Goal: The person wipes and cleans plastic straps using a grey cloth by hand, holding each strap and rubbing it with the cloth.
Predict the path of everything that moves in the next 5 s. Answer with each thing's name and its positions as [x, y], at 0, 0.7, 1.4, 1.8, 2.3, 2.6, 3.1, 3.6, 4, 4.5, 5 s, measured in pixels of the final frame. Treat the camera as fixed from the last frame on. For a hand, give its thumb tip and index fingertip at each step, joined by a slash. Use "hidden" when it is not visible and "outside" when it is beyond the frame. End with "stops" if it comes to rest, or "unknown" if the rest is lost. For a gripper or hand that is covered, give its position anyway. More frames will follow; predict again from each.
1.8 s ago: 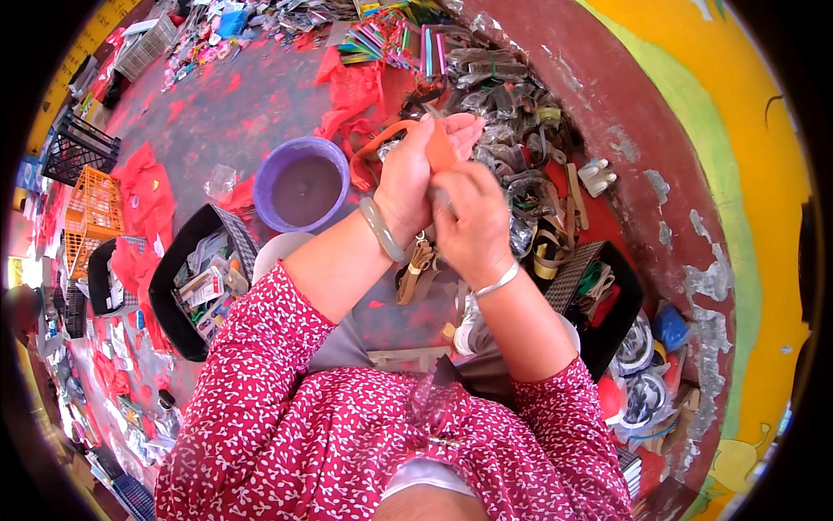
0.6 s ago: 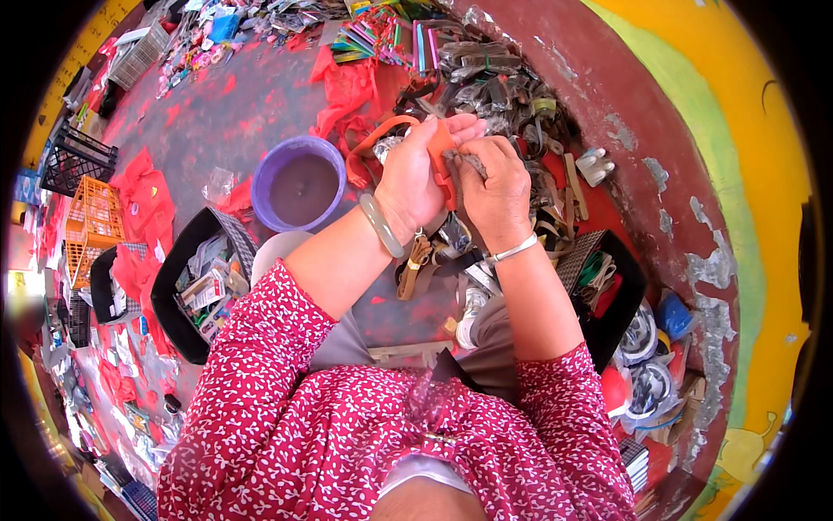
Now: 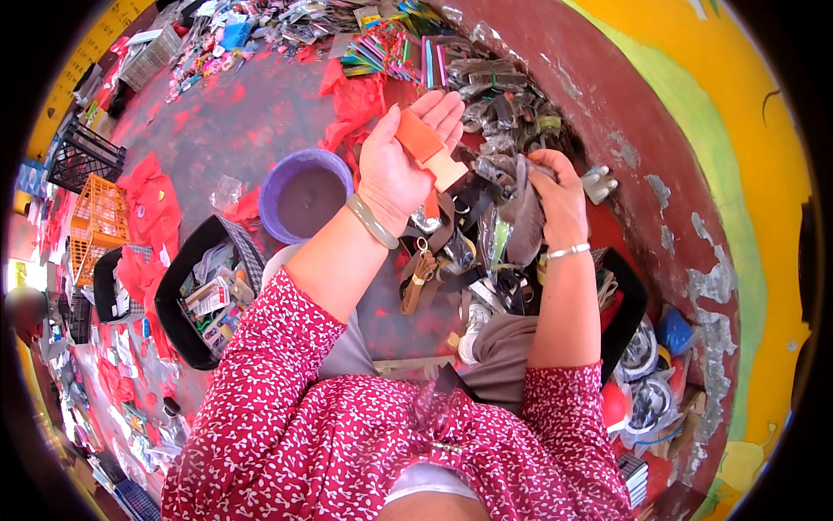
orange strap with plastic buckle: [419, 138] [489, 169] [507, 220] [487, 160] [471, 235] [487, 181] [482, 168] [473, 171] [476, 174] [509, 181] [475, 209]
grey cloth: [523, 215] [565, 228] [564, 229] [537, 169] [502, 195] [502, 220] [549, 197] [505, 212] [498, 215] [534, 210] [512, 170]
left hand: [399, 102]/[443, 93] [454, 123]/[467, 156] [500, 233]/[523, 224] [497, 187]/[508, 152] [498, 215]/[522, 193] [488, 220]/[509, 210] [486, 176]/[497, 159] [492, 203]/[508, 194] [503, 208]/[518, 207] [498, 208]/[509, 198] [492, 183]/[502, 169]
right hand: [526, 168]/[523, 159] [552, 191]/[550, 191] [567, 177]/[560, 176] [556, 159]/[562, 136] [506, 161]/[520, 151] [517, 154]/[526, 164] [575, 156]/[555, 143] [498, 186]/[503, 162] [507, 162]/[512, 160] [544, 158]/[537, 153] [508, 179]/[520, 150]

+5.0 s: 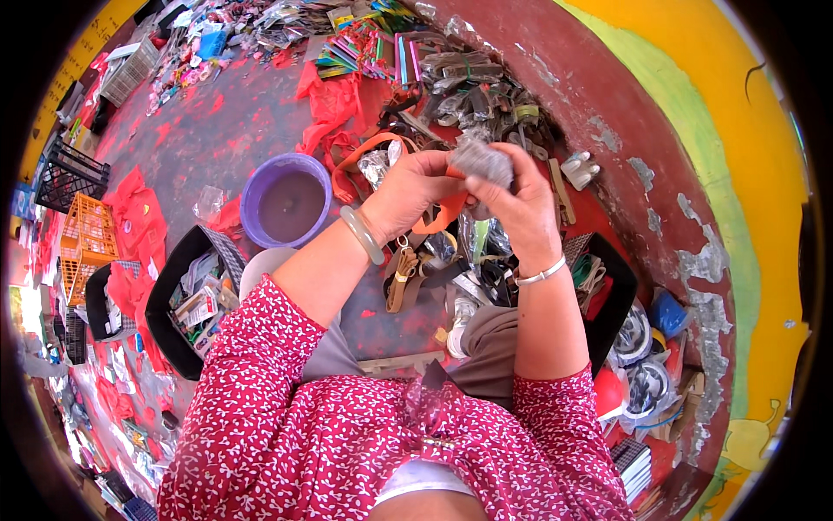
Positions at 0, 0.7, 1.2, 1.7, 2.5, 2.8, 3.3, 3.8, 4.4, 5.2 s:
orange strap with plastic buckle: [448, 208] [442, 156] [463, 174] [451, 162] [476, 203] [462, 171] [452, 233] [472, 165] [477, 179] [450, 229]
grey cloth: [482, 167] [466, 185] [482, 185] [516, 155] [501, 172] [510, 170] [482, 172] [527, 198] [520, 195] [481, 170]
left hand: [464, 181]/[474, 166] [461, 185]/[478, 175] [461, 227]/[483, 220] [458, 174]/[470, 164] [467, 219]/[484, 221] [467, 189]/[477, 185] [467, 214]/[481, 219] [461, 188]/[482, 174] [471, 193]/[486, 183] [467, 212]/[485, 210]
right hand: [478, 175]/[490, 146] [471, 170]/[472, 154] [487, 172]/[482, 174] [539, 148]/[533, 129] [489, 158]/[489, 175] [532, 147]/[515, 147] [475, 157]/[481, 158] [533, 165]/[509, 157] [524, 155]/[520, 152] [469, 162]/[479, 146]

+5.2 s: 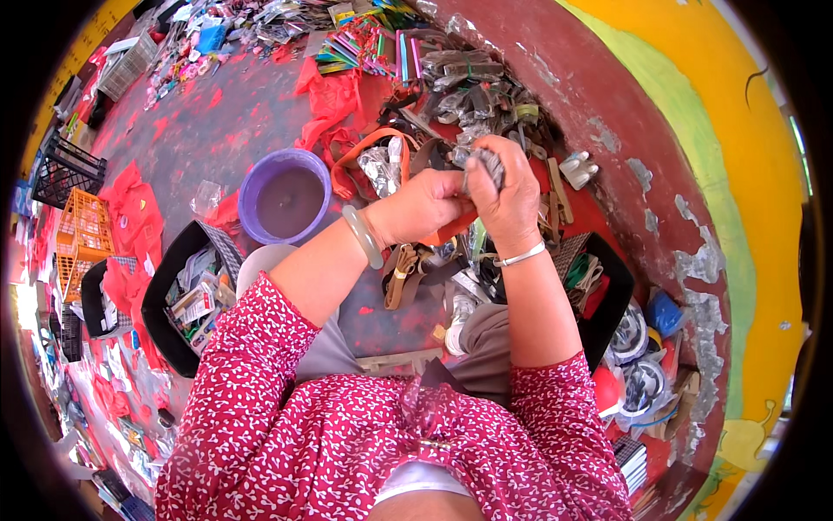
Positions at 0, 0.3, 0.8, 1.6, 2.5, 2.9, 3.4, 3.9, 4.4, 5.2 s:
orange strap with plastic buckle: [453, 227] [478, 191] [433, 241] [436, 241] [463, 174] [457, 160] [437, 133] [395, 123] [443, 149] [393, 120]
grey cloth: [485, 168] [502, 165] [487, 167] [473, 165] [510, 203] [521, 185] [507, 179] [467, 196] [468, 135] [448, 181]
left hand: [470, 210]/[488, 208] [477, 202]/[494, 196] [474, 201]/[491, 196] [475, 190]/[488, 180] [473, 194]/[476, 151] [460, 164]/[478, 147] [427, 141]/[458, 101] [359, 82]/[391, 65] [427, 118]/[458, 110] [345, 72]/[383, 69]
right hand: [474, 161]/[483, 144] [501, 147]/[498, 143] [479, 153]/[488, 153] [466, 164]/[474, 149] [515, 158]/[505, 154] [538, 148]/[521, 147] [502, 171]/[495, 139] [456, 195]/[452, 182] [455, 135]/[473, 108] [441, 168]/[434, 149]

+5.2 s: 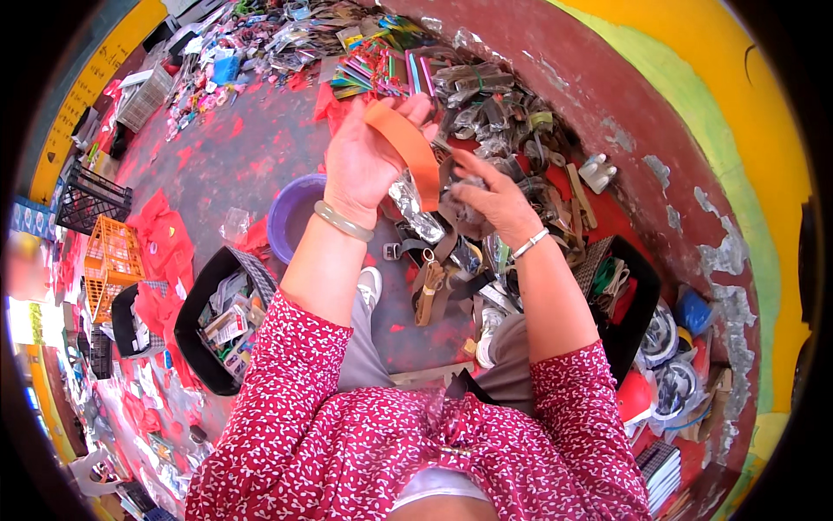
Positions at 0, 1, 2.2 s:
orange strap with plastic buckle: [410, 143] [442, 165] [411, 158]
grey cloth: [467, 198] [499, 166] [453, 206]
left hand: [359, 101]/[395, 96] [414, 123]/[456, 122] [381, 116]/[396, 107]
right hand: [460, 187]/[452, 168] [504, 156]/[505, 139] [441, 199]/[429, 175]

